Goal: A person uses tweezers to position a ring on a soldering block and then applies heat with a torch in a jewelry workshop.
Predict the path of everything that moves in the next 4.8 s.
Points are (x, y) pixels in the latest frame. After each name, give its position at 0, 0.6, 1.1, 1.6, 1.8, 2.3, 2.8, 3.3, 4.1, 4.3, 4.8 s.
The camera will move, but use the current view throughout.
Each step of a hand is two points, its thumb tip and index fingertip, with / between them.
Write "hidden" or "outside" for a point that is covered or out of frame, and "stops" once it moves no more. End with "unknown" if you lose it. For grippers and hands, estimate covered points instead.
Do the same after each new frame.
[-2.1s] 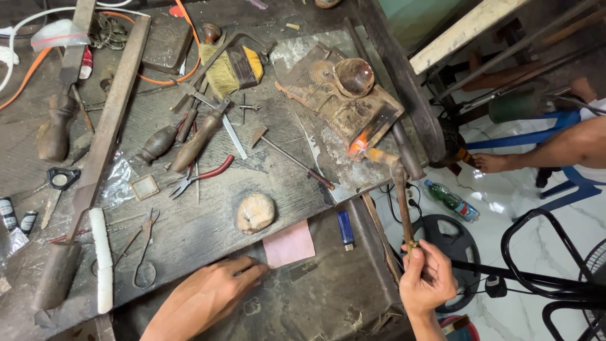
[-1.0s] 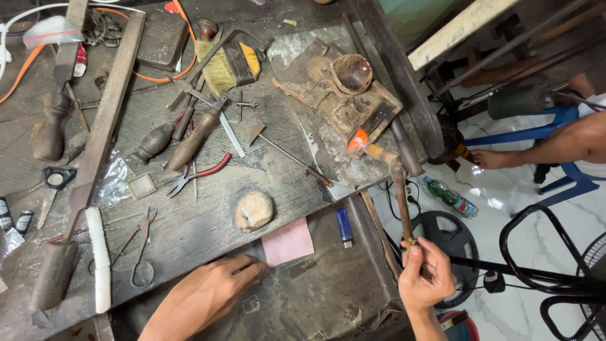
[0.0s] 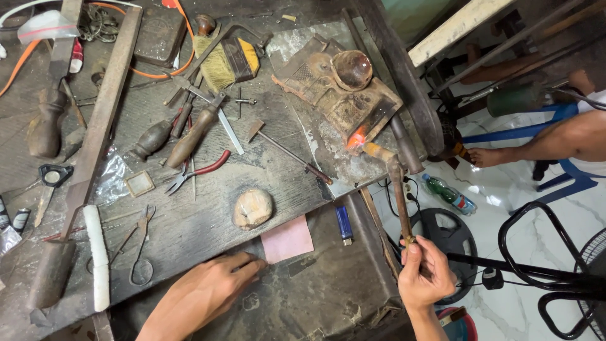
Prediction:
brass gas torch: (398, 187) (392, 189) (394, 190) (393, 189) (393, 190) (393, 189) (394, 189) (394, 188) (419, 151) (419, 148) (420, 145)
right hand: (414, 245)/(419, 239) (412, 247)/(415, 241) (413, 249)/(417, 243) (414, 249)/(416, 243) (414, 251)/(417, 246) (414, 250)/(417, 244) (415, 250)/(417, 244) (414, 247)/(417, 241) (449, 195)/(447, 194) (452, 187)/(450, 188) (456, 182)/(454, 182)

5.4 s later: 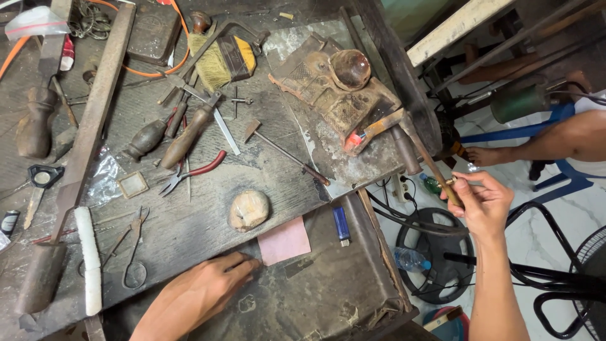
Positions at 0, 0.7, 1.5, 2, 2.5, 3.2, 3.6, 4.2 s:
brass gas torch: (419, 145) (421, 146) (399, 12) (389, 21) (389, 28) stops
steel tweezers: (226, 132) (226, 132) (226, 132) (226, 132) (222, 127) (364, 168) (382, 161) (392, 172)
left hand: (250, 281)/(257, 269) (252, 280)/(257, 268) (249, 280)/(256, 269) (249, 280)/(255, 271) (240, 289)/(256, 277) stops
right hand: (455, 183)/(453, 182) (456, 185)/(452, 179) (411, 66)/(429, 37) (403, 75)/(414, 55) (227, 141)/(229, 121) (367, 183)/(366, 177) (383, 170)/(391, 169) (381, 163)/(388, 167)

